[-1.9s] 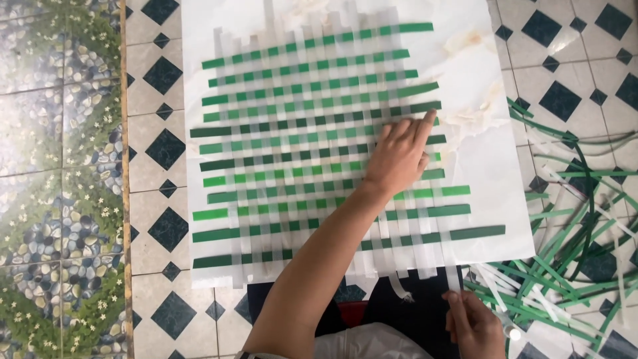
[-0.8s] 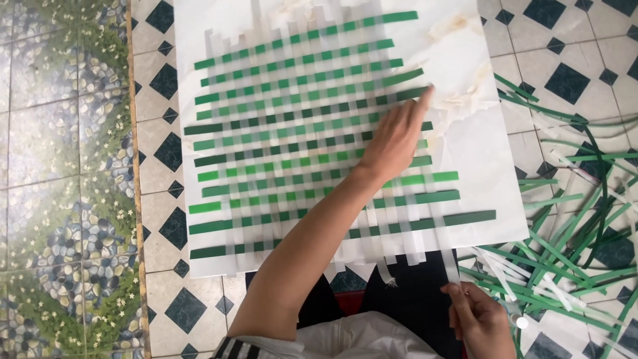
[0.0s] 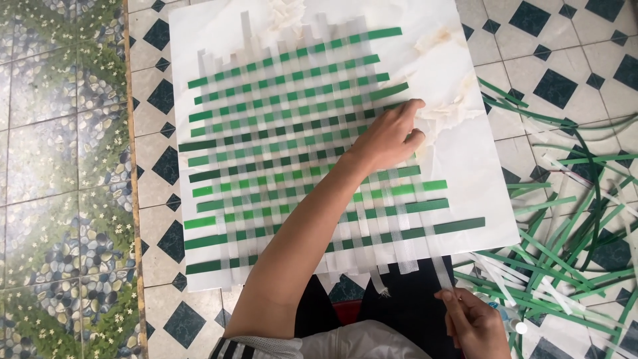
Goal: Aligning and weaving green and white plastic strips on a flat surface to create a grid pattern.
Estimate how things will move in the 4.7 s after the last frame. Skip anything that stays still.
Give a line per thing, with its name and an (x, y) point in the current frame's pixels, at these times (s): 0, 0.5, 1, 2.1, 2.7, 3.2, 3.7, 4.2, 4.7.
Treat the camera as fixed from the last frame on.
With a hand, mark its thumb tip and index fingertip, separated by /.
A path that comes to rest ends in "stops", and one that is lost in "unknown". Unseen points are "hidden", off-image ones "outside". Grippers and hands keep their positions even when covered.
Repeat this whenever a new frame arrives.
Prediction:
translucent white plastic strip: (430, 229) (431, 227) (426, 222) (424, 216) (414, 212) (419, 210) stops
left hand: (415, 131)/(421, 110) (409, 115)/(416, 117) (399, 111)/(408, 108) (377, 142)/(397, 114) (377, 141)/(394, 105) (381, 141)/(396, 107) (380, 122)/(383, 79) (380, 116)/(396, 65) (388, 119)/(401, 51)
right hand: (448, 294)/(434, 302) (449, 291)/(436, 297) (445, 283)/(432, 288) (447, 277)/(431, 286) (435, 270)/(419, 281) (439, 271)/(431, 292) (434, 267)/(424, 283) (439, 269)/(429, 286) (439, 268)/(430, 287)

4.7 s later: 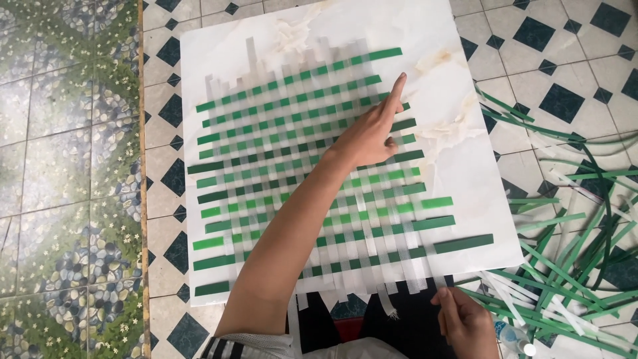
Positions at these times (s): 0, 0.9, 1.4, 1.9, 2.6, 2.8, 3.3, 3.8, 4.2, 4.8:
left hand: (392, 141)/(404, 77) (402, 109)/(403, 92) (395, 103)/(400, 95) (395, 106)/(401, 92) (387, 101)/(396, 93) (386, 102)/(395, 93) (384, 132)/(402, 105) (395, 138)/(392, 111) (396, 135)/(391, 104) (401, 138)/(393, 110)

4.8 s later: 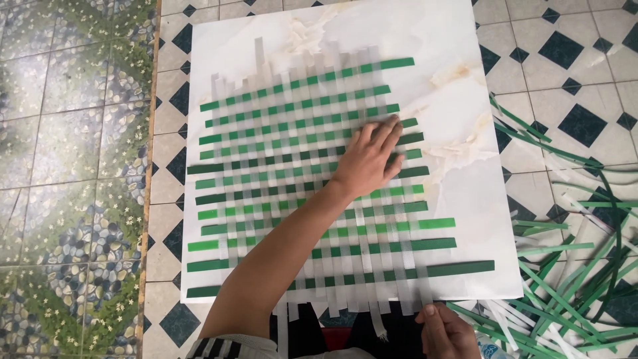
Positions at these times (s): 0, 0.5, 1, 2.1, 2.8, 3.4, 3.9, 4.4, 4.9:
translucent white plastic strip: (417, 242) (417, 241) (415, 241) (413, 260) (414, 246) (414, 240) stops
left hand: (405, 155)/(401, 125) (410, 162)/(398, 125) (410, 165)/(398, 129) (388, 149)/(387, 118) (382, 132)/(384, 122) (392, 121)/(404, 93) (395, 122)/(406, 99) (397, 123)/(413, 104) (398, 118)/(414, 100)
right hand: (430, 305)/(418, 326) (430, 305)/(416, 323) (427, 306)/(414, 327) (418, 169)/(417, 151) (391, 147)/(400, 126) stops

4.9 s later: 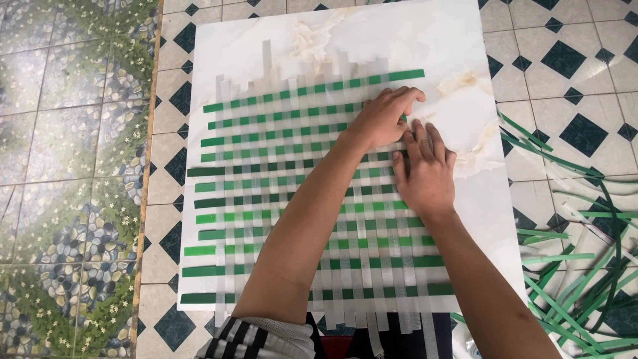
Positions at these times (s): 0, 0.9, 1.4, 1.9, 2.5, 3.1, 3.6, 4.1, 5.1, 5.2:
translucent white plastic strip: (418, 247) (417, 247) (418, 246) (420, 245) (424, 250) (424, 251) (431, 243) (432, 244) (423, 240) (423, 240)
left hand: (401, 123)/(418, 105) (406, 109)/(416, 107) (405, 109)/(414, 109) (403, 111)/(413, 110) (394, 155)/(391, 124) (392, 155)/(392, 126) (403, 157)/(391, 126) (394, 149)/(392, 126) (398, 151)/(404, 123) (403, 156)/(406, 126)
right hand: (396, 153)/(405, 129) (405, 153)/(404, 134) (402, 154)/(403, 127) (394, 154)/(398, 131) (401, 153)/(399, 131) (426, 139)/(438, 107) (465, 354)/(441, 355) (450, 339)/outside (438, 317)/(435, 347) (437, 317)/(435, 347)

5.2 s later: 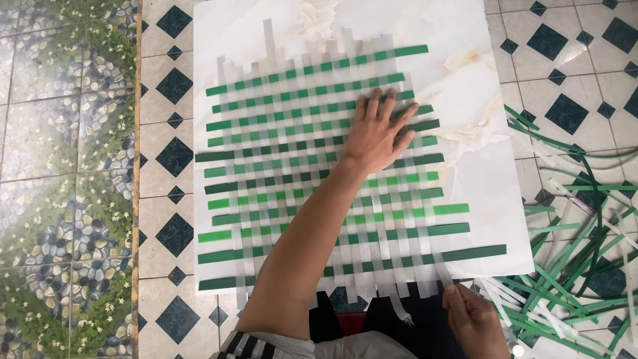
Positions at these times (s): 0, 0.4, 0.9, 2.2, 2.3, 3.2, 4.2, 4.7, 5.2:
translucent white plastic strip: (431, 217) (431, 215) (431, 217) (429, 216) (430, 216) (431, 216) (427, 206) stops
left hand: (413, 134)/(415, 104) (420, 143)/(409, 103) (420, 145)/(412, 103) (418, 144)/(410, 103) (418, 144)/(409, 103) (417, 144)/(404, 104) (412, 141)/(401, 72) stops
right hand: (450, 288)/(449, 316) (450, 288)/(445, 315) (445, 287)/(437, 314) (450, 303)/(426, 321) (451, 304)/(428, 323) (447, 307)/(428, 319) (422, 96)/(420, 74) (414, 95)/(412, 68) (406, 94)/(411, 65)

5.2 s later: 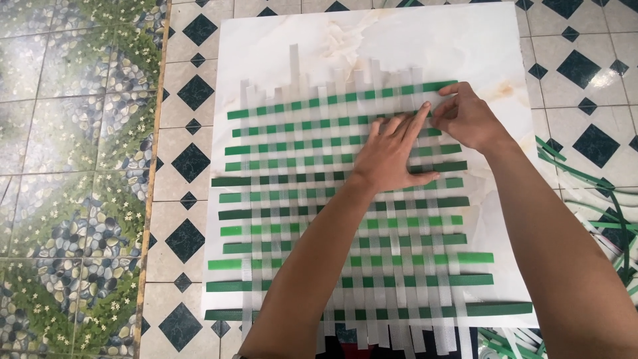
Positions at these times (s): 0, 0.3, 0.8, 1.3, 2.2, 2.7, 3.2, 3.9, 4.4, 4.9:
left hand: (437, 176)/(428, 105) (437, 176)/(427, 105) (437, 176)/(428, 106) (435, 176)/(428, 107) (438, 178)/(427, 109) (440, 180)/(428, 110) (440, 185)/(429, 111) (440, 182)/(429, 110) (440, 188)/(432, 113) (441, 186)/(444, 139)
right hand: (435, 127)/(442, 97) (434, 124)/(444, 98) (435, 122)/(444, 98) (436, 121)/(442, 100) (609, 230)/(604, 232) unknown

